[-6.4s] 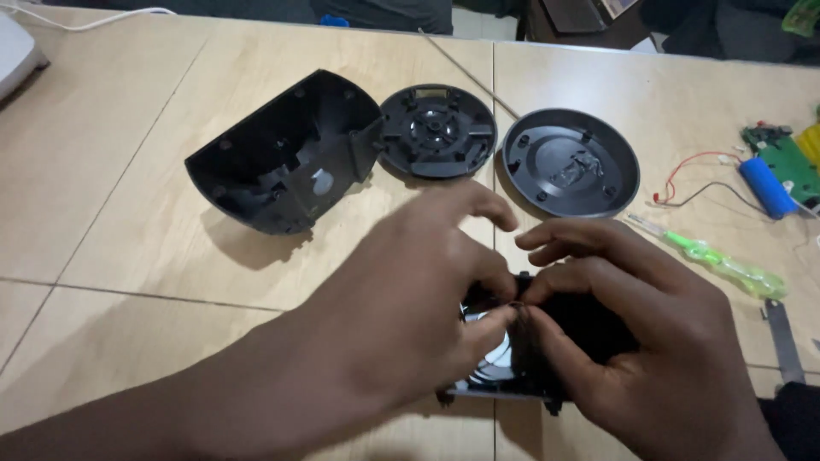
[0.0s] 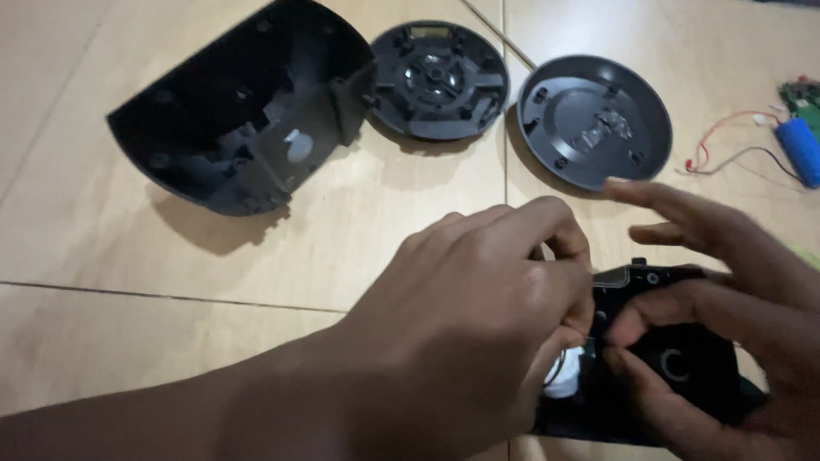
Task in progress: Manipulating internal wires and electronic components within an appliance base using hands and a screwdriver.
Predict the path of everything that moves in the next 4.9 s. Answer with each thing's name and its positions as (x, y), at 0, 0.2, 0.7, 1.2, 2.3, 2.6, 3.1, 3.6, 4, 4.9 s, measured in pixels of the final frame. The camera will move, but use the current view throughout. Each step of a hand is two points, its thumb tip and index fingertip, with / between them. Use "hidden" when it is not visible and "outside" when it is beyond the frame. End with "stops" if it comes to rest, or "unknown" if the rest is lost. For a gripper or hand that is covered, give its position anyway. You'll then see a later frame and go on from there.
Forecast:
black plastic housing with speaker: (628, 365) (637, 376) (659, 390) (671, 399) (671, 403) (670, 399) (676, 398) (670, 393) (651, 372) (670, 408)
white speaker wires: (559, 369) (574, 379) hidden hidden hidden hidden hidden hidden hidden hidden
left hand: (557, 339)/(560, 338) (569, 369)/(568, 330) (606, 319)/(592, 340) (612, 334)/(592, 364) (607, 315)/(580, 341) (612, 313)/(591, 332) (609, 318)/(584, 370) (633, 384)/(594, 382) (607, 410)/(591, 368) (618, 339)/(577, 387)
right hand: (620, 355)/(610, 336) (616, 360)/(601, 367) (636, 402)/(618, 385) (661, 385)/(643, 316) (668, 427)/(634, 366) (676, 366)/(636, 262) (682, 377)/(646, 312) (684, 370)/(689, 202) (705, 370)/(687, 169) (671, 374)/(637, 258)

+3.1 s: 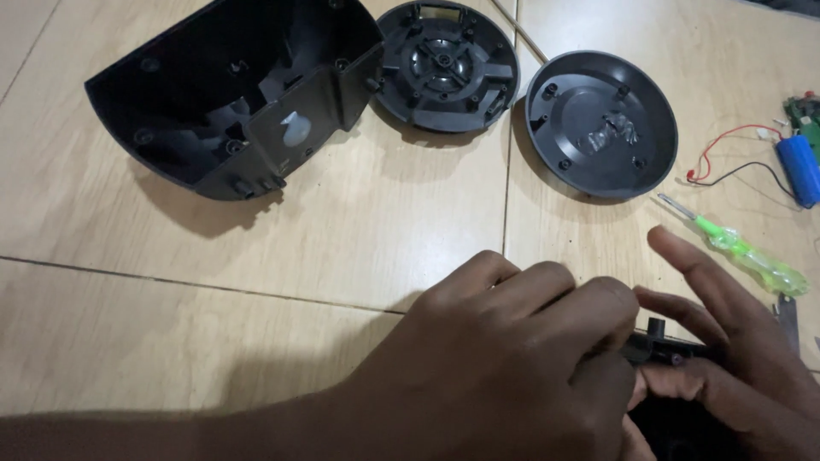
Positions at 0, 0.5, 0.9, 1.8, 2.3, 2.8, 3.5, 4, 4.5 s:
black plastic housing with speaker: (647, 416) (642, 409) (625, 386) (640, 427) (631, 414) (634, 418) (651, 423) (654, 392) (654, 440)
left hand: (590, 337)/(561, 387) (608, 404)/(569, 397) (580, 426)/(567, 383) (597, 358)/(552, 402) (579, 430)/(577, 399) (571, 411)/(577, 392) (601, 392)/(586, 384) (554, 419)/(594, 388) (607, 442)/(609, 422)
right hand: (654, 390)/(625, 325) (656, 384)/(679, 218) (676, 382)/(680, 184) (644, 390)/(623, 275) (616, 406)/(609, 336) (646, 403)/(679, 197) (646, 384)/(653, 228) unknown

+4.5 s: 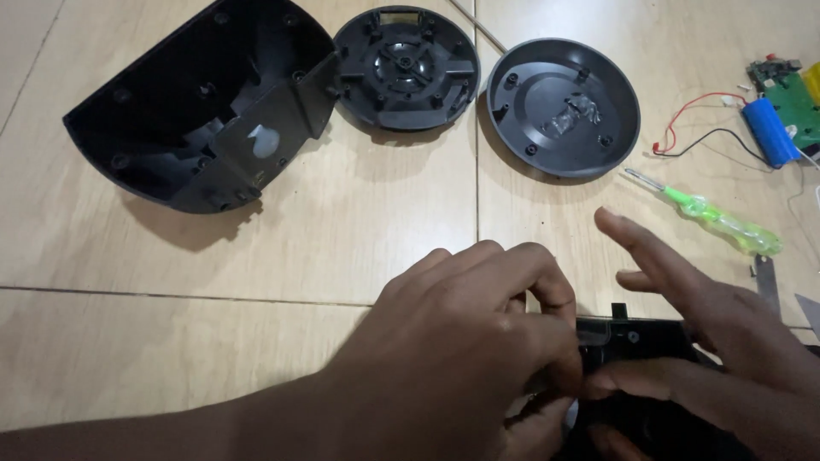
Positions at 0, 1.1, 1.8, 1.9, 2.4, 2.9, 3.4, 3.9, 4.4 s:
black plastic housing with speaker: (609, 403) (622, 406) (624, 371) (616, 374) (626, 405) (627, 412) (631, 410) (624, 389) (632, 414)
left hand: (559, 408)/(558, 388) (563, 404)/(563, 371) (529, 390)/(562, 341) (533, 384)/(562, 365) (561, 389)/(544, 372) (551, 370)/(534, 381) (555, 360)/(532, 381) (549, 400)/(565, 381) (578, 377)/(553, 378)
right hand: (636, 314)/(654, 164) (622, 356)/(608, 285) (535, 347)/(532, 353) (609, 333)/(584, 345) (612, 404)/(585, 339) (625, 425)/(579, 302) (619, 389)/(633, 276) (645, 366)/(656, 250) (629, 394)/(588, 279)

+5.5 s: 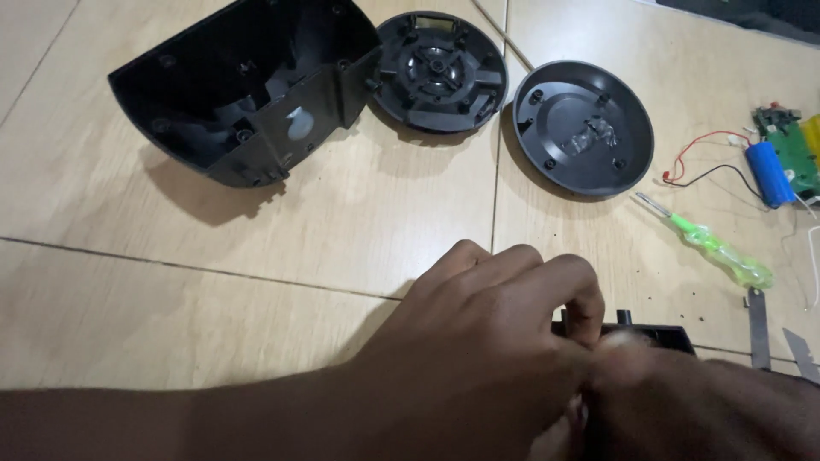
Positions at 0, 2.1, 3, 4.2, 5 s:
black plastic housing with speaker: (634, 339) (624, 411) (630, 410) (573, 360) (487, 346)
left hand: (571, 406)/(585, 379) (562, 388)/(554, 365) (571, 385)/(556, 368) (517, 370)/(556, 364) (401, 314)/(440, 301)
right hand: (645, 377)/(618, 372) (646, 373)/(662, 227) (651, 373)/(632, 252) outside outside/(739, 406)

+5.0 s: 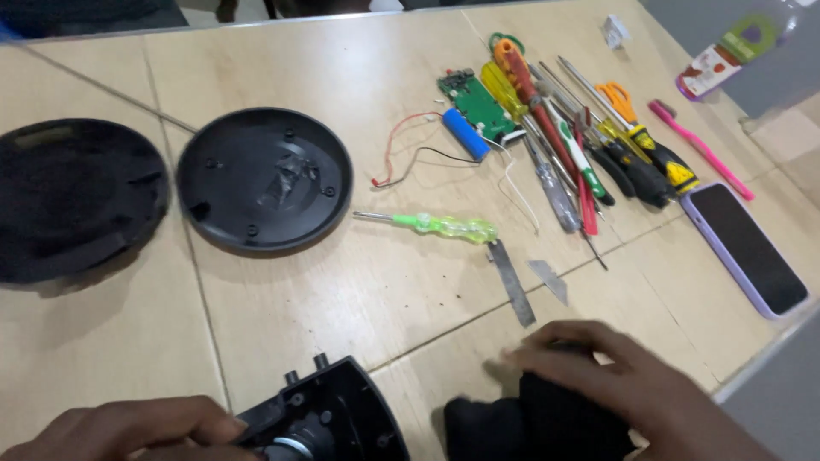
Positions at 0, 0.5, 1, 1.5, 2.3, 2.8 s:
black plastic housing with speaker: (307, 429) (308, 432) (309, 434) (307, 446) (311, 454) (312, 445)
black cloth: (538, 416) (689, 285) (660, 276) stops
long metal cutter blade: (511, 282) (511, 282) (511, 282) (500, 333) (503, 337) (502, 329)
right hand: (544, 446)/(509, 363) (703, 288)/(721, 258) (576, 326)/(567, 309) (518, 346)/(517, 337) (536, 328)/(529, 323) (511, 334)/(505, 337)

